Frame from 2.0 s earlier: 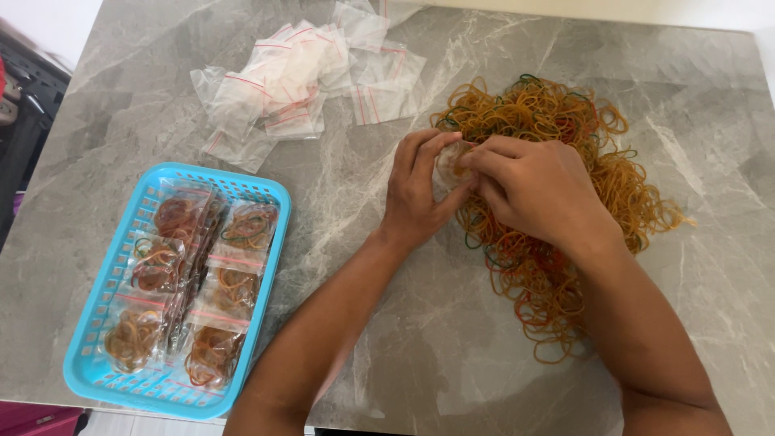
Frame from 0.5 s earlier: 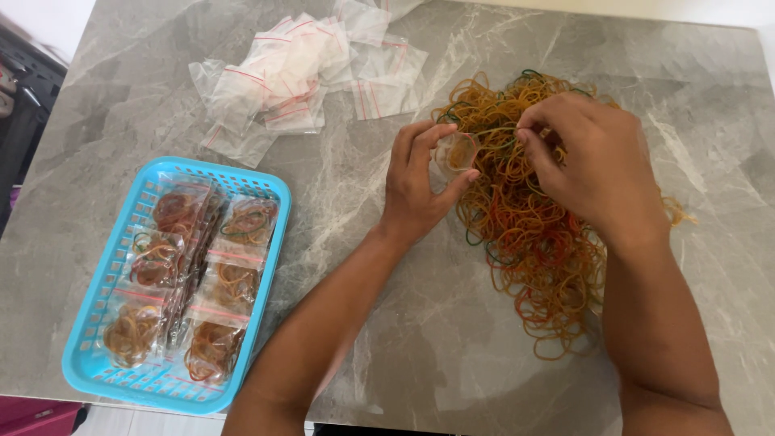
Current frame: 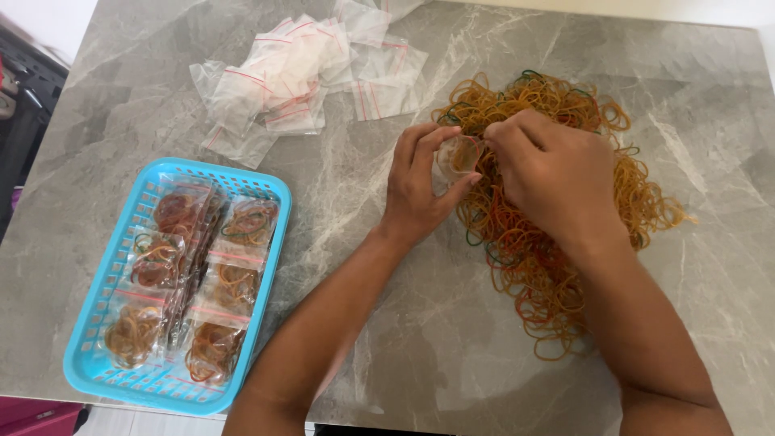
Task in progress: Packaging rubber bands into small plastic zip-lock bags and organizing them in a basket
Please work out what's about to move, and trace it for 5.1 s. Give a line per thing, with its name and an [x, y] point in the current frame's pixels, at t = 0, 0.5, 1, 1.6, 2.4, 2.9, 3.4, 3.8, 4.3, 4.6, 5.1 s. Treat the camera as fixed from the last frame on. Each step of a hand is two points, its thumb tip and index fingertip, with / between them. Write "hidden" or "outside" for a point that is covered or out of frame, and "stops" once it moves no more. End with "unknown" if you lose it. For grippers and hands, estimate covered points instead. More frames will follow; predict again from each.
yellow rubber band: [473, 148] [463, 153] [459, 158] hidden hidden hidden hidden hidden hidden hidden hidden
yellow rubber band: hidden hidden hidden hidden hidden [501, 136] [479, 149] [463, 159] hidden hidden hidden
left hand: [477, 170]/[455, 130] [479, 169]/[456, 126] [480, 167]/[457, 126] [470, 166]/[460, 131] [474, 164]/[452, 125] [471, 166]/[452, 130] [478, 170]/[458, 134] [477, 169]/[458, 134] [467, 158]/[444, 121] [466, 158]/[442, 120] [472, 160]/[450, 122]
right hand: [502, 135]/[495, 133] [489, 137]/[477, 145] [481, 155]/[474, 157] [480, 172]/[469, 162] [515, 153]/[515, 141] [521, 130]/[520, 126] [496, 134]/[499, 134] [481, 153]/[472, 146] [488, 150]/[489, 136] [469, 149]/[474, 147] [495, 119]/[486, 117]

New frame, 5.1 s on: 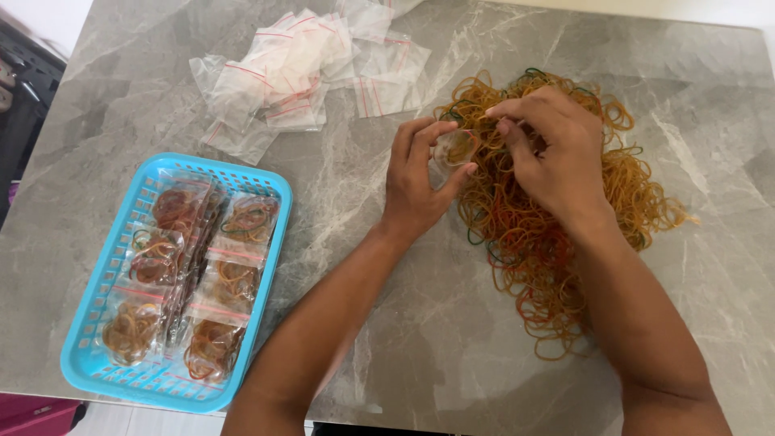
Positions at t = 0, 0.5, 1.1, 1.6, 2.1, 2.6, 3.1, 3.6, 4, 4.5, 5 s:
yellow rubber band: [477, 126] [471, 134] [469, 143] hidden hidden hidden hidden hidden hidden hidden hidden
green rubber band: hidden hidden hidden hidden hidden hidden [492, 126] [469, 144] [461, 153] stops
right hand: [499, 116]/[490, 115] [485, 118]/[483, 106] [486, 125]/[484, 113] [498, 152]/[499, 143] [511, 146]/[513, 137] [508, 137]/[510, 127] [516, 124]/[517, 126] [491, 144]/[488, 140] [484, 161]/[481, 169] [497, 149]/[483, 141] [492, 164]/[494, 142]

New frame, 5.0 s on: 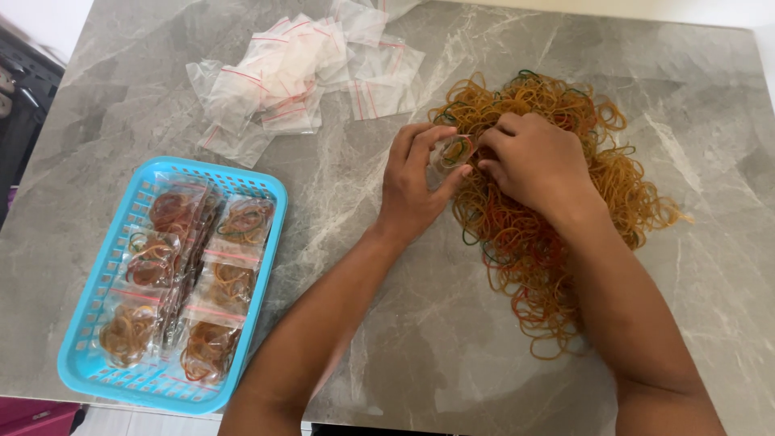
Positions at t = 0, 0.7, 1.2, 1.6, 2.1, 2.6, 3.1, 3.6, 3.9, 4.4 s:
small clear zip-lock bag: [452, 154] [452, 154] [457, 156] [452, 158] [450, 160] [449, 162] [454, 160] [446, 165] [451, 172] [454, 157]
yellow rubber band: hidden [481, 137] [463, 147] [457, 155] hidden hidden hidden hidden hidden hidden
left hand: [470, 161]/[453, 126] [470, 164]/[454, 130] [472, 165]/[454, 131] [471, 166]/[452, 132] [469, 166]/[457, 135] [467, 170]/[454, 139] [469, 168]/[455, 139] [469, 174]/[454, 139] [472, 198]/[458, 140] [467, 166]/[443, 126]
right hand: [487, 164]/[489, 143] [501, 130]/[494, 124] [478, 129]/[474, 130] [476, 145]/[472, 150] [488, 166]/[471, 164] [470, 167]/[467, 159] [478, 143]/[476, 141] [452, 184]/[462, 168] [444, 201]/[462, 176] [504, 156]/[500, 137]

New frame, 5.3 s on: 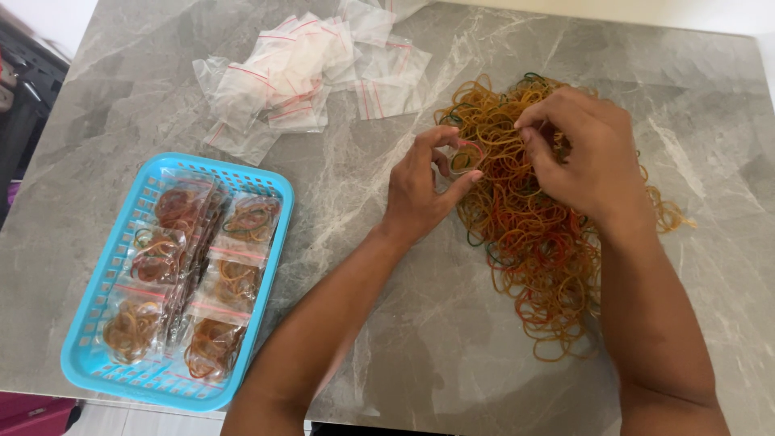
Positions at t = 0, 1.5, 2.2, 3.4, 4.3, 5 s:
yellow rubber band: [506, 136] [469, 155] hidden hidden hidden hidden
right hand: [529, 126]/[525, 128] [500, 161]/[486, 159] [511, 146]/[513, 137] [487, 169]/[478, 175] [489, 174]/[460, 168] [483, 181]/[475, 180]

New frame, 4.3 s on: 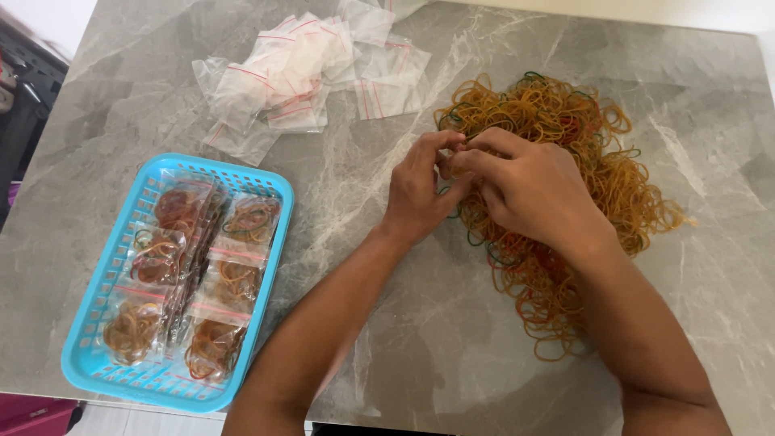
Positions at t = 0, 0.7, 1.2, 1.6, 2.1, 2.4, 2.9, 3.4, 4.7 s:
left hand: [472, 165]/[458, 137] [471, 171]/[463, 137] [466, 173]/[468, 142] [454, 163]/[453, 136] [461, 175]/[469, 148] [462, 167]/[460, 141] [467, 174]/[472, 145] [471, 168]/[457, 139] [476, 167]/[464, 123]
right hand: [489, 173]/[460, 167] [483, 181]/[475, 179] [489, 197]/[476, 182] [474, 174]/[467, 172] [481, 203]/[470, 188] [490, 189]/[476, 176] [480, 203]/[469, 188] [492, 185]/[475, 173] [478, 164]/[479, 168]

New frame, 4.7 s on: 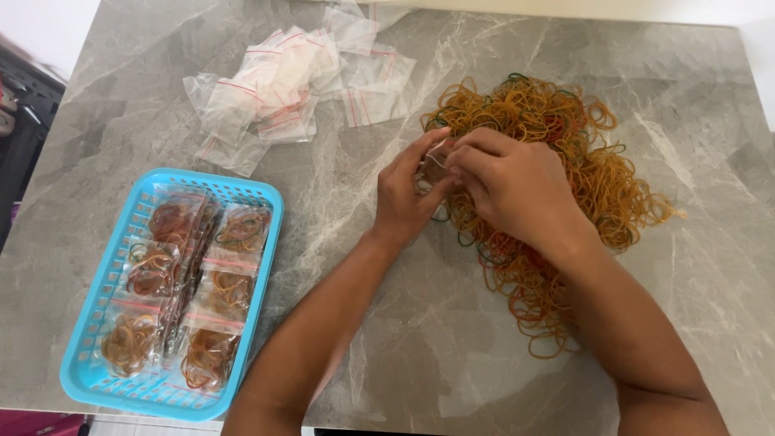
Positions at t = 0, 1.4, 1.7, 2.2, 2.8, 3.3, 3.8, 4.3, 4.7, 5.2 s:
small clear zip-lock bag: [437, 162] [441, 162] [449, 157] [452, 156] [443, 158] [444, 158] [446, 157] [446, 162] stops
left hand: [459, 169]/[444, 126] [462, 167]/[446, 136] [464, 176]/[451, 138] [456, 172]/[454, 143] [458, 171]/[445, 141] [457, 171]/[441, 141] [459, 178]/[441, 145] [463, 167]/[451, 163] [461, 169]/[454, 161] [448, 155]/[441, 154]
right hand: [459, 166]/[460, 170] [467, 164]/[471, 161] [470, 153]/[469, 150] [475, 149]/[472, 152] [468, 160]/[469, 161] [471, 161]/[472, 156] [473, 159]/[473, 155] [471, 155]/[470, 156] [470, 159]/[468, 159] [462, 156]/[457, 150]

